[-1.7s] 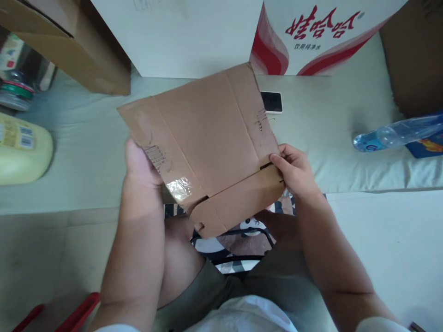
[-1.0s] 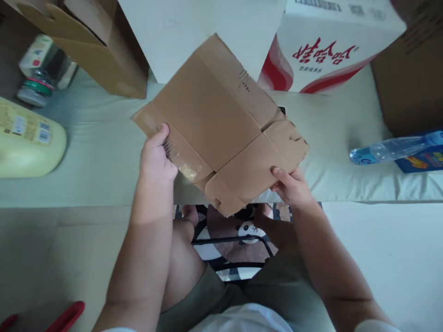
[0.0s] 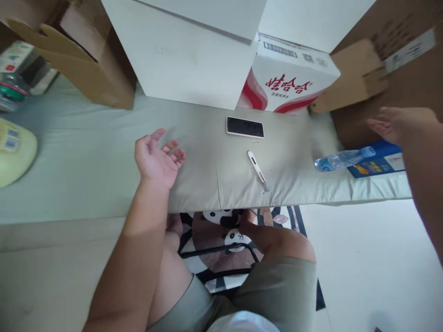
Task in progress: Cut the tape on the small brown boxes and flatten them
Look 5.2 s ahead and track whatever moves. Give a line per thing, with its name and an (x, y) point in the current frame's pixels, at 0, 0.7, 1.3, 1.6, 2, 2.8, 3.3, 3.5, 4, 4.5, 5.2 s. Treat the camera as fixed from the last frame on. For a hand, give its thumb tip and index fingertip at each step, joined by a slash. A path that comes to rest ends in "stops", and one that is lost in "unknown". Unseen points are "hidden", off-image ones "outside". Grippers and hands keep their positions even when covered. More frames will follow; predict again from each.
small brown cardboard box: (89, 57) (89, 57) (115, 101) (131, 126) (201, 166) (212, 180) (211, 180) (211, 180) (211, 179) (211, 179) (216, 180)
left hand: (148, 131)/(161, 131) (85, 136)/(114, 137) (64, 144)/(88, 141) (17, 155)/(34, 153) (89, 135)/(129, 130) (178, 146)/(169, 133) (177, 147)/(180, 136) (176, 145)/(180, 137) (178, 146)/(180, 138) (184, 147)/(185, 140) (184, 147)/(188, 147)
right hand: (381, 110)/(382, 107) (192, 110)/(185, 96) unknown

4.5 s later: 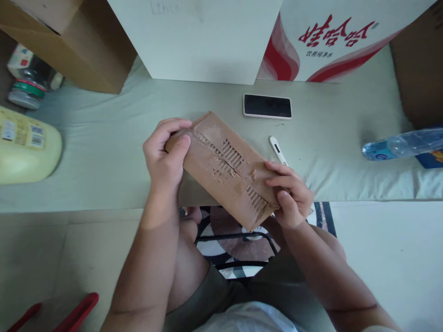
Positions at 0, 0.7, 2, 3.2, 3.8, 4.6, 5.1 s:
small brown cardboard box: (226, 170) (226, 172) (227, 172) (230, 164) (222, 133) (257, 139) (235, 153)
left hand: (190, 134)/(191, 126) (191, 134)/(196, 134) (189, 131)/(197, 132) (175, 133)/(181, 124) (154, 125)/(159, 120) (225, 164)/(215, 188) (211, 142)/(191, 104)
right hand: (278, 191)/(263, 184) (276, 190)/(263, 188) (276, 185)/(265, 188) (294, 175)/(275, 162) (267, 176)/(256, 175) (287, 180)/(277, 156) (267, 184)/(258, 166)

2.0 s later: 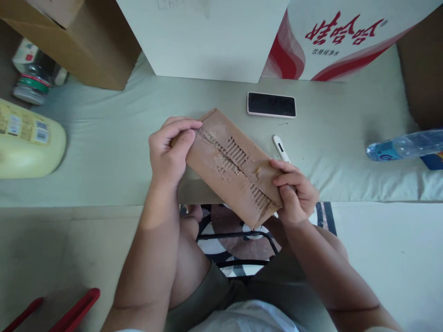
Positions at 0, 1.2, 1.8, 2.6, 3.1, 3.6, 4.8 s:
small brown cardboard box: (234, 168) (234, 160) (224, 130) (258, 137) (235, 149) stops
white utility knife: (281, 149) (281, 149) (281, 149) (281, 149) (281, 149) (283, 153) (302, 236)
left hand: (194, 128)/(202, 129) (179, 129)/(186, 120) (158, 121)/(164, 117) (229, 162)/(218, 186) (216, 139)/(196, 100) (216, 146)/(202, 114) (220, 145)/(206, 118)
right hand: (280, 184)/(269, 186) (299, 174)/(280, 161) (271, 174)/(260, 173) (291, 178)/(282, 155) (272, 182)/(262, 164) (285, 163)/(285, 149) (261, 191)/(256, 195)

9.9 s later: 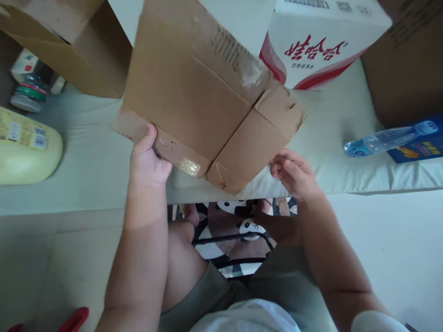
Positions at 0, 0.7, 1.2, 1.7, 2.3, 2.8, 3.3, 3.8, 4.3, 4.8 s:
small brown cardboard box: (208, 101) (295, 90) (357, 82) stops
small brown cardboard box: (78, 48) (78, 48) (78, 48) (78, 48) (130, 92) (212, 162) (232, 166) (218, 147) (243, 123) (223, 149)
left hand: (156, 119)/(158, 120) (164, 122)/(170, 130) (139, 120)/(151, 134) (85, 139)/(84, 147) (36, 156)/(38, 164) (64, 145)/(149, 127) (196, 130)/(188, 123) (161, 126)/(172, 120) (194, 127)/(203, 151) (188, 120)/(190, 119)

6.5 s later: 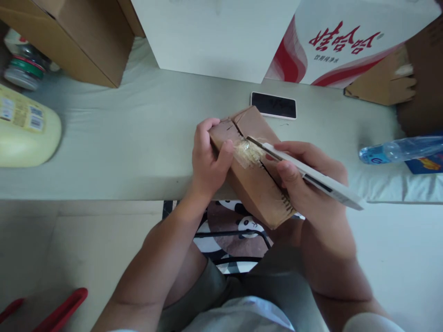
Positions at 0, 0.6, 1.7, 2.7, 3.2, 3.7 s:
small brown cardboard box: (255, 168) (254, 167) (255, 165) (219, 186) (198, 171) (237, 143)
white utility knife: (308, 175) (311, 174) (355, 186) (345, 171) (294, 160) (294, 160)
left hand: (230, 145)/(218, 122) (231, 145)/(218, 121) (230, 143)/(218, 121) (150, 117)/(173, 144) unknown
right hand: (272, 162)/(270, 150) (274, 157)/(267, 154) (302, 167)/(290, 173) (332, 146)/(326, 148) (273, 162)/(261, 168) (296, 149)/(290, 154)

